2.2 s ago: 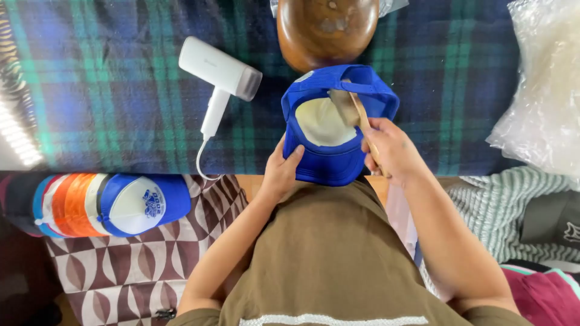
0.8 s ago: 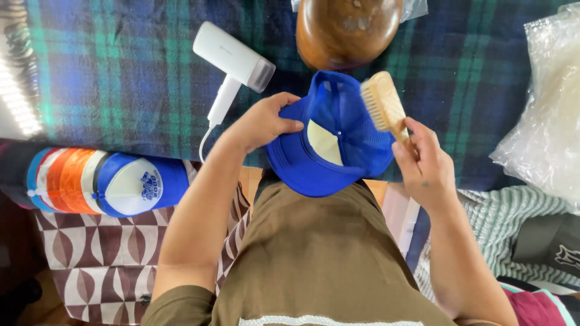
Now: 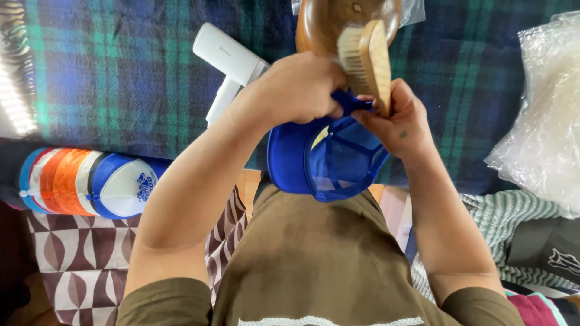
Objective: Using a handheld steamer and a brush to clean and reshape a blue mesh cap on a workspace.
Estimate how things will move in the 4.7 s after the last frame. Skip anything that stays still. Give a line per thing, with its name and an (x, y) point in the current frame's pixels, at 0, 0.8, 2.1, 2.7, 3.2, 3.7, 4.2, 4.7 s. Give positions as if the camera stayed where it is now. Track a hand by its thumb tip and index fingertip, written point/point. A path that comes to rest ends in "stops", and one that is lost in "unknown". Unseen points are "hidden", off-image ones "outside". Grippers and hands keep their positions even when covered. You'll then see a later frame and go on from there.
blue mesh cap with white front: (328, 149) (346, 114) (354, 109) (362, 119) (352, 100) (340, 113) (347, 133) (338, 124)
wooden bristle brush: (373, 72) (358, 125) (340, 145) (331, 152) (377, 117) (346, 167) (425, 80) (383, 113)
left hand: (337, 114)/(328, 102) (343, 96)/(342, 80) (327, 118)/(332, 92) (332, 132)/(333, 106) (320, 102)/(319, 81) (311, 97)/(311, 83) (303, 136)/(285, 108) (296, 136)/(295, 132)
right hand: (357, 114)/(373, 103) (376, 138)/(376, 123) (349, 164)/(351, 160) (333, 163)/(340, 164) (382, 138)/(394, 134) (358, 176)/(368, 171) (408, 117)/(424, 117) (389, 149)/(389, 148)

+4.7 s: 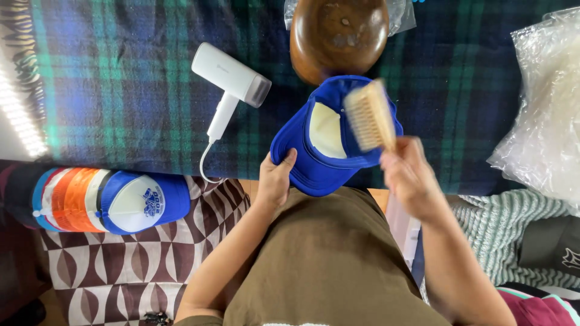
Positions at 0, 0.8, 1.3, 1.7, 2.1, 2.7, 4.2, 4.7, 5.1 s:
blue mesh cap with white front: (333, 134) (328, 136) (332, 133) (328, 130) (336, 130) (354, 140) (333, 146) (334, 147) (316, 136)
wooden bristle brush: (376, 122) (377, 130) (380, 133) (362, 156) (373, 151) (339, 141) (348, 149) (339, 171) (418, 129)
left hand: (294, 147)/(293, 143) (289, 149)/(287, 139) (292, 148)/(293, 140) (288, 146)/(293, 135) (291, 150)/(295, 139) (301, 148)/(301, 137) (317, 130)/(326, 114) (304, 130)/(310, 112) (275, 122)/(277, 110)
right hand: (384, 156)/(384, 155) (383, 150)/(394, 141) (387, 152)/(395, 150) (368, 178)/(377, 173) (367, 171)/(378, 169) (343, 162)/(356, 151) (360, 164)/(367, 159) (352, 183)/(355, 174) (405, 151)/(416, 146)

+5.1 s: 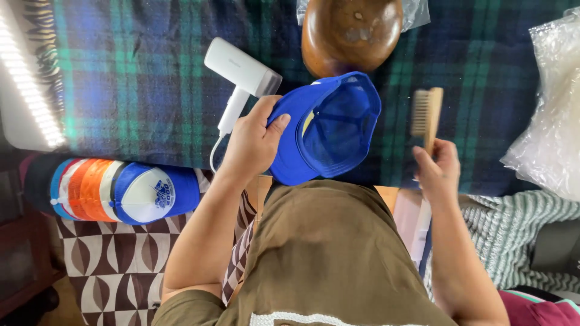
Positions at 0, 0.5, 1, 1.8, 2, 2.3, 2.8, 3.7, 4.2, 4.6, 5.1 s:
blue mesh cap with white front: (326, 129) (329, 131) (340, 120) (354, 82) (358, 42) (355, 25) (351, 72) (344, 86) (346, 83) (347, 82) (343, 86)
wooden bristle brush: (430, 122) (389, 124) (390, 121) (394, 111) stops
rounded wooden hat mold: (352, 31) (352, 31) (352, 31) (352, 31) (352, 31) hidden hidden (350, 83) (350, 84) hidden hidden
left hand: (285, 114)/(288, 102) (296, 129)/(298, 117) (351, 201)/(355, 185) (293, 77)/(292, 69) (296, 35)/(295, 34) (300, 11)/(300, 13) (297, 57)/(296, 59) (297, 73)/(303, 46) (299, 63)/(310, 41) (308, 56)/(318, 29) (319, 37)/(327, 22)
right hand: (416, 147)/(427, 143) (387, 143)/(402, 132) (370, 146)/(364, 114) (421, 78)/(414, 64) (425, 41)/(424, 28) (410, 11)/(409, 12) (403, 61)/(400, 60) (395, 72)/(394, 46) (398, 63)/(387, 42) (395, 56)/(385, 35) (389, 39)/(373, 24)

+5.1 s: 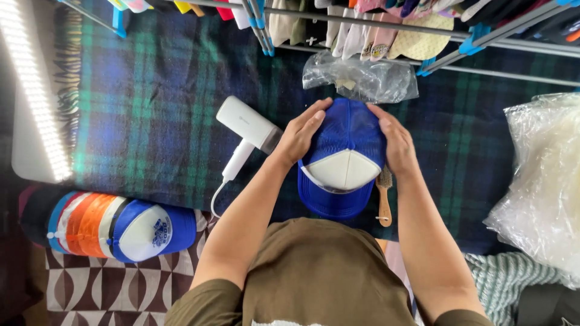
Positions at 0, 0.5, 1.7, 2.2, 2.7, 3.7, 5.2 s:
wooden bristle brush: (384, 190) (384, 190) (384, 190) (384, 190) (384, 190) (372, 157) (384, 107)
left hand: (322, 113)/(330, 99) (304, 100)/(317, 97) (333, 103)/(343, 99) (331, 101)/(341, 98) (327, 95)/(338, 96) (312, 130)/(313, 111) (310, 130)/(311, 113)
right hand: (383, 121)/(370, 105) (390, 117)/(371, 107) (367, 109)/(355, 99) (361, 107)/(348, 101) (387, 106)/(367, 96) (389, 187)/(390, 166) (394, 126)/(392, 113)

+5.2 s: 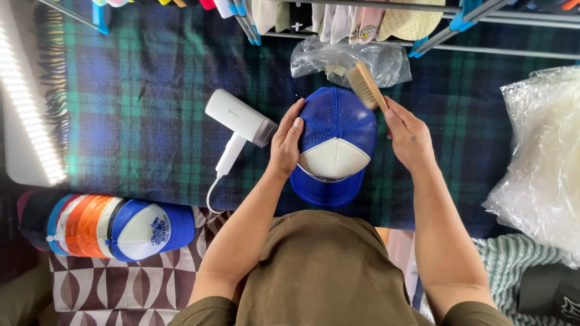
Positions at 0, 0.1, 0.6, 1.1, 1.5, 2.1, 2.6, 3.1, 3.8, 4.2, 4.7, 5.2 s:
wooden bristle brush: (373, 93) (378, 113) (340, 136) (293, 100) (353, 167) (417, 161) (350, 135) (402, 135) (405, 153) (400, 153) (374, 170) (390, 125)
white handheld steamer: (239, 126) (239, 126) (239, 126) (239, 126) (239, 126) (218, 118) (238, 115) (337, 86) (368, 87) (427, 63) (425, 65) (380, 31)
left hand: (300, 121)/(301, 103) (300, 122)/(302, 103) (341, 169)/(321, 132) (291, 114)/(284, 109) (327, 190)/(323, 168) (236, 142)/(230, 143) (239, 141)/(219, 143) (318, 121)/(302, 85) (339, 115)/(321, 91) (393, 70)/(379, 71) (400, 71)/(394, 63) (336, 67)/(326, 34)
right hand: (386, 113)/(383, 100) (390, 127)/(385, 120) (342, 185)/(351, 161) (382, 170)/(377, 165) (333, 204)/(335, 178) (409, 185)/(422, 195) (364, 157)/(369, 131) (406, 149)/(403, 141) (410, 166)/(411, 157) (409, 165)/(406, 160) (395, 188)/(394, 169) (401, 137)/(397, 132)

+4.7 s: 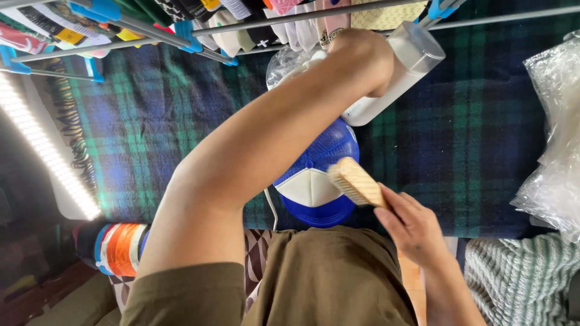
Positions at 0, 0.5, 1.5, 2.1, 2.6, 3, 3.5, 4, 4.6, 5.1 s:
wooden bristle brush: (362, 188) (381, 131) (431, 189) (431, 180) (422, 181) (404, 188) (381, 197) (399, 168) (407, 174) (413, 180)
white handheld steamer: (394, 74) (288, 98) (439, 161) (449, 130) (354, 171) (415, 179) (381, 89) (306, 159) (419, 159) (414, 89)
left hand: (367, 84)/(363, 73) (259, 127)/(249, 89) (384, 181)/(398, 159) (402, 121)/(401, 127) (316, 155)/(317, 152) (403, 183)/(407, 181) (348, 100)/(348, 85) (284, 148)/(284, 143) (389, 173)/(400, 156) (379, 110)/(374, 96)
right hand: (380, 212)/(381, 187) (391, 147)/(389, 139) (430, 192)/(428, 186) (434, 198)/(434, 188) (421, 184)/(422, 171) (426, 196)/(423, 208) (386, 223)/(392, 200) (403, 178)/(401, 169) (425, 190)/(416, 192) (414, 206)/(417, 188)

